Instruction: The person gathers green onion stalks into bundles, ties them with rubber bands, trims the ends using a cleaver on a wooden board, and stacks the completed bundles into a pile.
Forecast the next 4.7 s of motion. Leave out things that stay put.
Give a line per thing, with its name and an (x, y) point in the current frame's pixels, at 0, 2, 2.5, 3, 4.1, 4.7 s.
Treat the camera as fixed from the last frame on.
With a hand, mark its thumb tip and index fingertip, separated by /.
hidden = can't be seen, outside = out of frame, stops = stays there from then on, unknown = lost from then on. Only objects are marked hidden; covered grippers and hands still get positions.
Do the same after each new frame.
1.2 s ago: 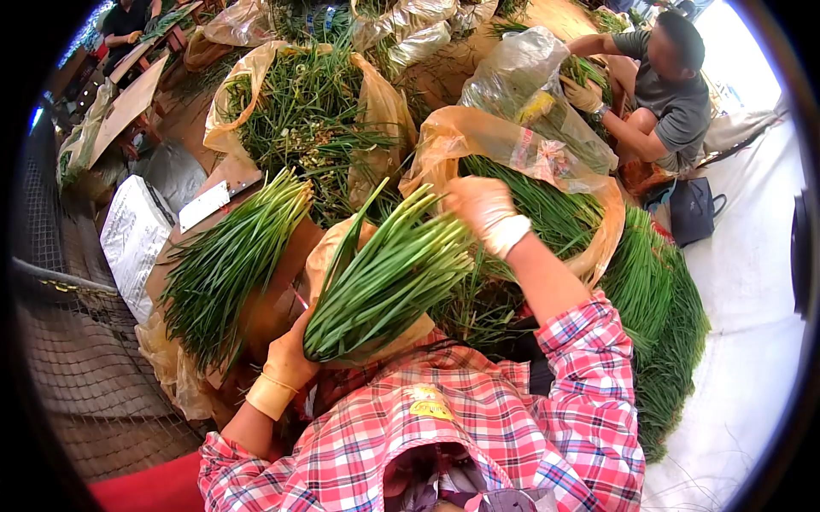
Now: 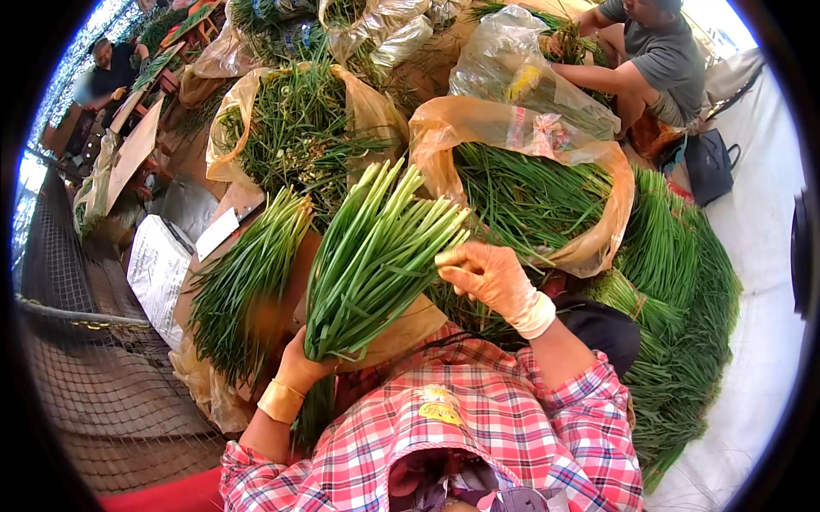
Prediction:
bunch of green onions: (372, 269) hidden (346, 272) (350, 283) (355, 288) (355, 281)

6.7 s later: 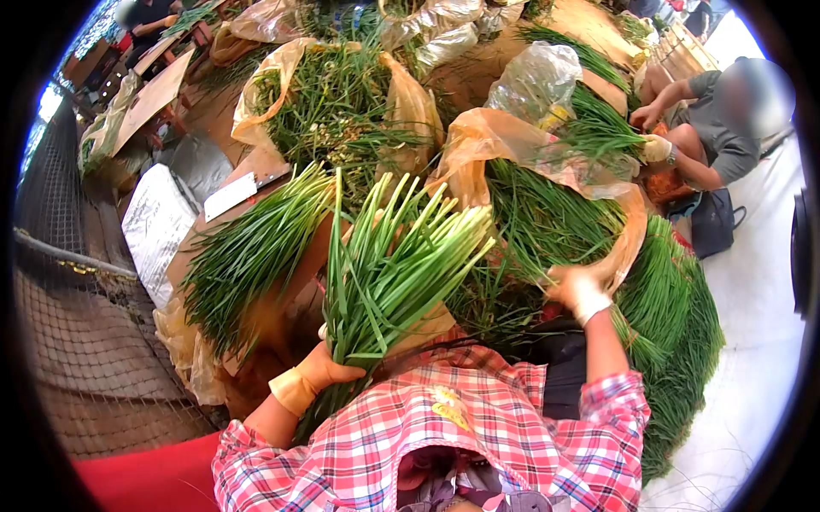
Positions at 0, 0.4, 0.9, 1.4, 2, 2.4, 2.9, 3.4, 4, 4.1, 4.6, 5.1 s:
bunch of green onions: (384, 282) (430, 257) (428, 316) (444, 316) (473, 325) (448, 313) (453, 314) (446, 315) stops
left hand: (365, 373)/(370, 343) (350, 330)/(350, 276) (345, 402)/(345, 342) (403, 330)/(410, 253) (436, 374)/(441, 319) (425, 351)/(424, 317) (432, 347)/(427, 313) (407, 334)/(415, 312) (407, 336)/(412, 320) (402, 332)/(407, 317) (391, 327)/(407, 311) (394, 329)/(406, 316)
right hand: (541, 290)/(548, 272) (525, 298)/(461, 257) (522, 278)/(474, 259) (534, 264)/(491, 243) (550, 279)/(507, 251) (579, 254)/(545, 234) (480, 289)/(492, 298) (566, 268)/(572, 261) (562, 208)/(557, 222) (566, 256)/(553, 262) (580, 255)/(512, 229) (499, 256)/(488, 261)

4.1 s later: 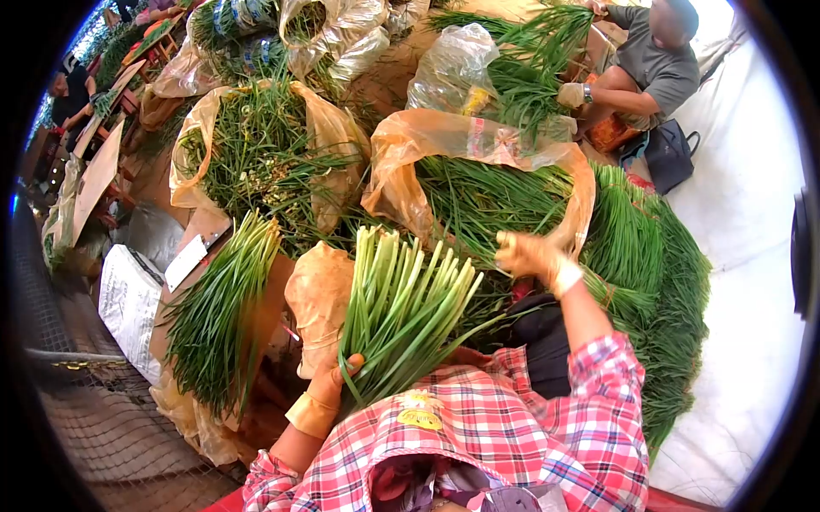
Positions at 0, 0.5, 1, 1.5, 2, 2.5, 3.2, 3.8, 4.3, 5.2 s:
bunch of green onions: (393, 324) (388, 325) (395, 326) (373, 333) (370, 333) (408, 328) (408, 340) (505, 280) (530, 136) (210, 285)
left hand: (359, 357)/(366, 340) (346, 356)/(363, 334) (350, 357)/(365, 339) (325, 314)/(345, 294) (327, 356)/(340, 339) (383, 368)/(375, 323) (397, 374)/(391, 332) (350, 337)/(346, 320) (290, 312)/(205, 254) (221, 288)/(212, 251)
right hand: (509, 238)/(499, 247) (516, 238)/(443, 229) (434, 260)/(426, 268) (561, 234)/(565, 233) (477, 291)/(431, 267) (451, 288)/(420, 258) (419, 279)/(408, 247) (674, 191)/(659, 118) unknown

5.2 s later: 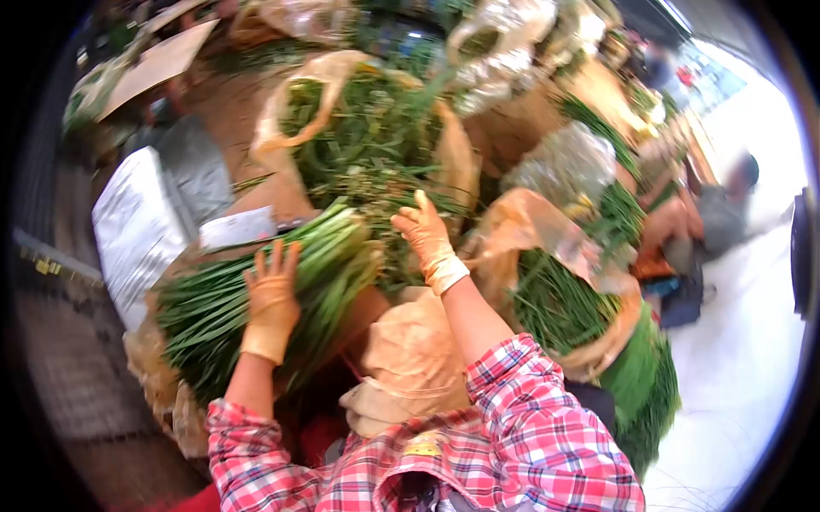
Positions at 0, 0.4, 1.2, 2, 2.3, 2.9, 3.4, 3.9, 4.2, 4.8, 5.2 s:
bunch of green onions: (275, 284) (307, 292) hidden hidden hidden hidden hidden hidden hidden hidden hidden
bunch of green onions: hidden hidden hidden hidden hidden hidden hidden (590, 296) (572, 288) (585, 304) (629, 333)
left hand: (287, 293)/(295, 246) (294, 313)/(293, 253) (519, 346)/(522, 331) (564, 356)/(564, 345) (555, 354)/(552, 344) (556, 353)/(554, 343) (555, 358)/(555, 348) (594, 337)/(579, 315) (591, 322)/(583, 318) (555, 375)/(550, 343) (575, 388)/(584, 368)
right hand: (394, 221)/(419, 195) (562, 339)/(557, 333) (582, 332)/(602, 311) (602, 333)/(595, 320) (590, 341)/(602, 323) (562, 345)/(584, 320) (580, 328)/(596, 309) (605, 335)/(598, 329) (580, 370)/(584, 343) (590, 367)/(605, 313) (581, 383)/(596, 358)

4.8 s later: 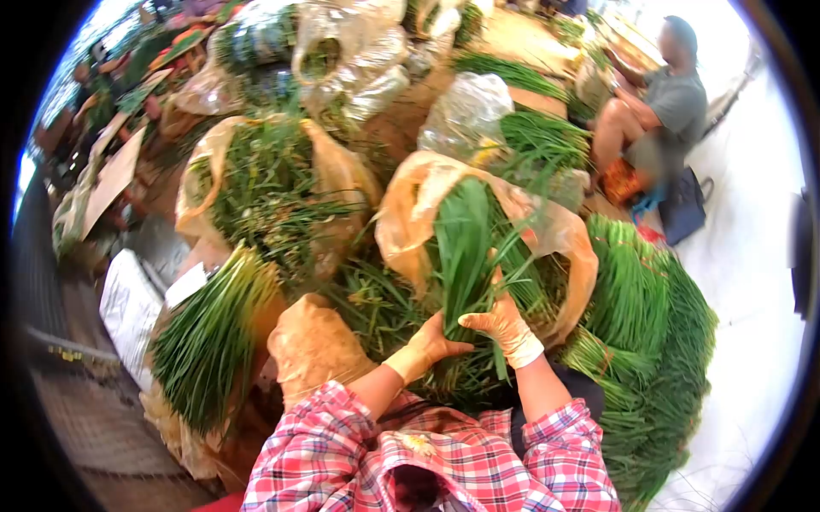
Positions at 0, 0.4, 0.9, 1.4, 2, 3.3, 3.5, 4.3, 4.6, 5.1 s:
bunch of green onions: (466, 250) (502, 264) (499, 319) (367, 298) (345, 335) (363, 336) (341, 339) (357, 354) (294, 334) (310, 329)
left hand: (471, 339)/(463, 305) (480, 351)/(483, 324) (436, 389)/(452, 386) (389, 308)/(400, 285) (336, 397)/(338, 346) (338, 416)/(334, 382) (315, 407)/(309, 378) (331, 421)/(326, 384) (283, 410)/(276, 378) (283, 395)/(272, 364)
right hand: (465, 321)/(493, 251) (436, 343)/(453, 308) (479, 321)/(508, 283) (436, 368)/(432, 339) (423, 307)/(417, 301) (430, 319)/(431, 302) (469, 293)/(462, 289) (439, 295)/(442, 291) (518, 302)/(521, 304) (383, 288)/(399, 248)

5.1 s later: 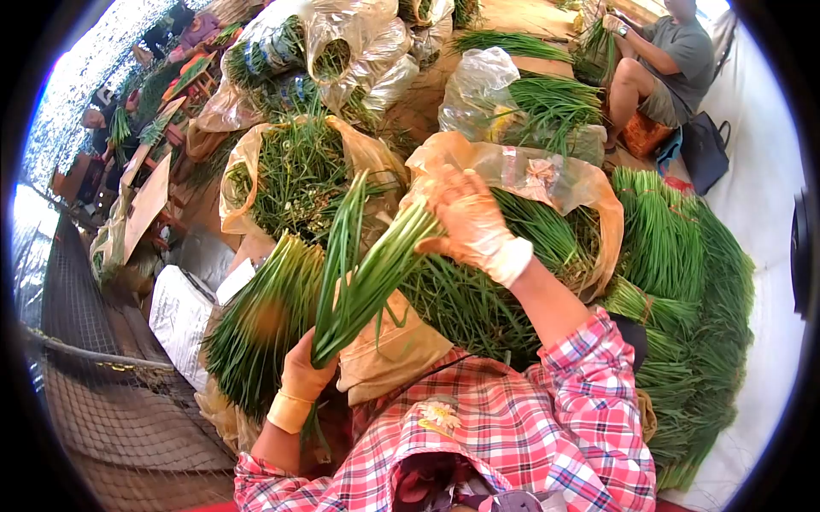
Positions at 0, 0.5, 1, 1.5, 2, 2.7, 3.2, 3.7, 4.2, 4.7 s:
bunch of green onions: (359, 288) (379, 298) (390, 300) (371, 303) (382, 308) (379, 311) (372, 320) (394, 323) (391, 322) (355, 326)
left hand: (336, 354)/(324, 325) (333, 352)/(331, 317) (339, 354)/(333, 315) (351, 377)/(351, 354) (367, 373)/(371, 357) (360, 384)/(363, 368) (354, 387)/(352, 368) (350, 389)/(351, 365) (351, 392)/(351, 362) (330, 394)/(330, 367)
right hand: (420, 235)/(430, 198) (421, 276)/(426, 237) (433, 264)/(443, 269) (527, 226)/(526, 231) (425, 298)/(427, 289) (468, 245)/(459, 238) (432, 286)/(436, 259) (447, 309)/(443, 302) (463, 282)/(459, 278) (475, 236)/(465, 202)

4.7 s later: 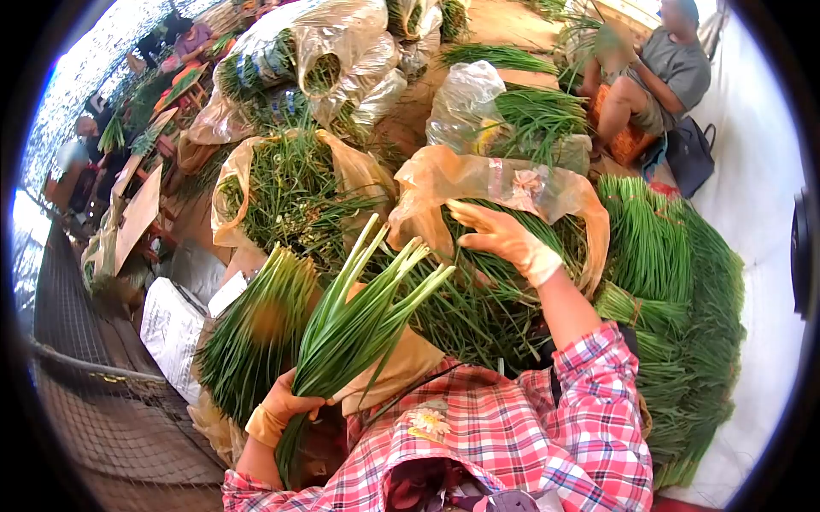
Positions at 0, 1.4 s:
bunch of green onions: (348, 335) (353, 316)
left hand: (325, 403)/(325, 376) (341, 392)/(347, 371)
right hand: (463, 245)/(453, 213) (426, 276)/(431, 259)

